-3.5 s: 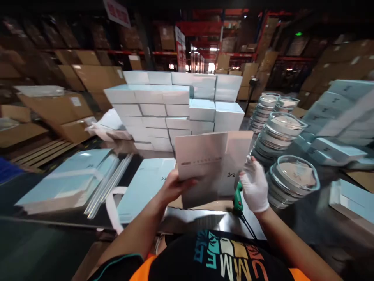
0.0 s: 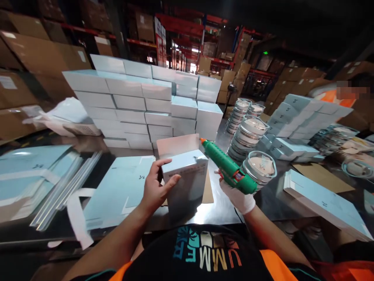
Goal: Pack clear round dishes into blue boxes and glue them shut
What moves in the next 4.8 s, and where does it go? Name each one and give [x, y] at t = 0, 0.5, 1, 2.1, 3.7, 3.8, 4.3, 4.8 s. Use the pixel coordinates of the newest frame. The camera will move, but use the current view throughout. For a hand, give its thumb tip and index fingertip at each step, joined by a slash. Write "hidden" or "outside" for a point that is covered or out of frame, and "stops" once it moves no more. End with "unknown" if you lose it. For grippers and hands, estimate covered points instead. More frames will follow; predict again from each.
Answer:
green hot glue gun: [229, 168] [212, 170] [213, 181] [220, 182] stops
light blue cardboard box: [185, 180] [184, 171] [185, 181] [189, 183] [190, 149] [201, 152] [198, 187] [189, 181]
clear round dish: [261, 165] [261, 165] [261, 165] [261, 165] [266, 151] [263, 149] [216, 174] [188, 177]
left hand: [179, 173]/[169, 162] [186, 177]/[179, 165] [174, 168]/[168, 161] [186, 187]/[189, 180] [187, 174]/[180, 158] [190, 176]/[181, 159] [183, 193]/[176, 177] unknown
right hand: [219, 176]/[216, 174] [207, 179]/[212, 181] [211, 168]/[215, 179] [207, 187]/[200, 181] [269, 157]/[266, 159] [273, 155]/[270, 156] [235, 163]/[231, 162] [203, 187]/[202, 168]

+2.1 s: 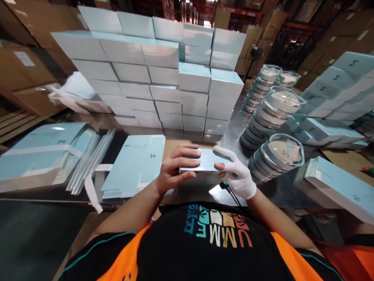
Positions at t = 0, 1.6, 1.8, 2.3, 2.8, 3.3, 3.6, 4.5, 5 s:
green hot glue gun: [224, 185] [224, 185] [224, 185] [224, 185] [224, 185] [224, 185] [224, 160] [210, 164] [236, 151]
light blue cardboard box: [200, 169] [202, 129] [214, 134] [209, 170] [200, 165] [198, 163] [199, 159] [200, 159] [195, 165]
clear round dish: [286, 151] [299, 135] [297, 133] [231, 163] [199, 162] hidden hidden hidden hidden
left hand: [196, 175]/[199, 166] [198, 158]/[190, 140] [201, 161]/[192, 141] [194, 175]/[187, 158] unknown
right hand: [220, 174]/[213, 167] [302, 144]/[297, 145] [311, 141]/[305, 143] [261, 152]/[254, 149] [216, 174]/[215, 152] [220, 156]/[221, 149] [222, 173]/[225, 162] [206, 176]/[209, 176] [231, 155]/[226, 159]

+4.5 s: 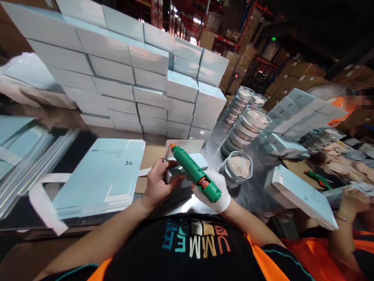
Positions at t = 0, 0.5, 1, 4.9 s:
green hot glue gun: [196, 172] [218, 159] [202, 168] [202, 168]
light blue cardboard box: [184, 166] [178, 173] [176, 174] [185, 72]
left hand: [182, 172]/[177, 165] [175, 168]/[170, 160] [166, 161]/[164, 156] unknown
right hand: [190, 184]/[193, 184] [213, 162]/[208, 167] [207, 157]/[204, 158] [200, 176]/[197, 166]

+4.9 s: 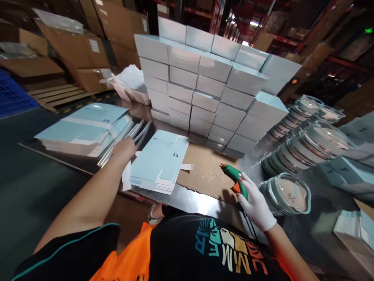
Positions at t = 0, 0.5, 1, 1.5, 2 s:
green hot glue gun: [235, 176] [235, 176] [245, 187] [236, 183] [240, 188]
translucent glue stick: hidden [211, 158] [254, 200] [257, 202] [259, 201]
right hand: [238, 192]/[236, 180] [255, 194]/[254, 186] unknown

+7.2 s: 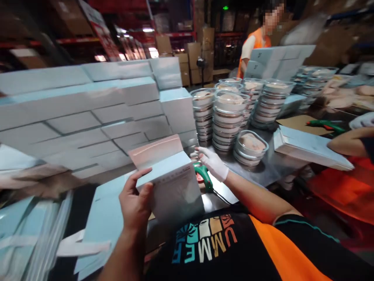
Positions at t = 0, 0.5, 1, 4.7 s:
clear round dish: [252, 143] [252, 143] [252, 143] [180, 184]
right hand: [193, 156]/[193, 156] [186, 191]/[185, 174] [190, 187]/[184, 177] [202, 188]/[199, 149]

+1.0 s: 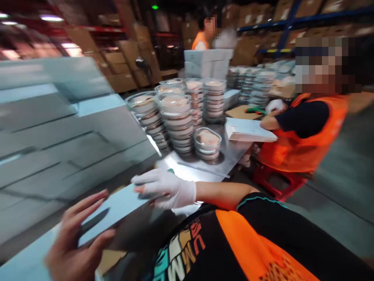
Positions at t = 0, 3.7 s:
light blue cardboard box: [120, 222] [140, 206]
clear round dish: [208, 139] [142, 204]
right hand: [143, 206]/[133, 198] [155, 203]/[142, 161]

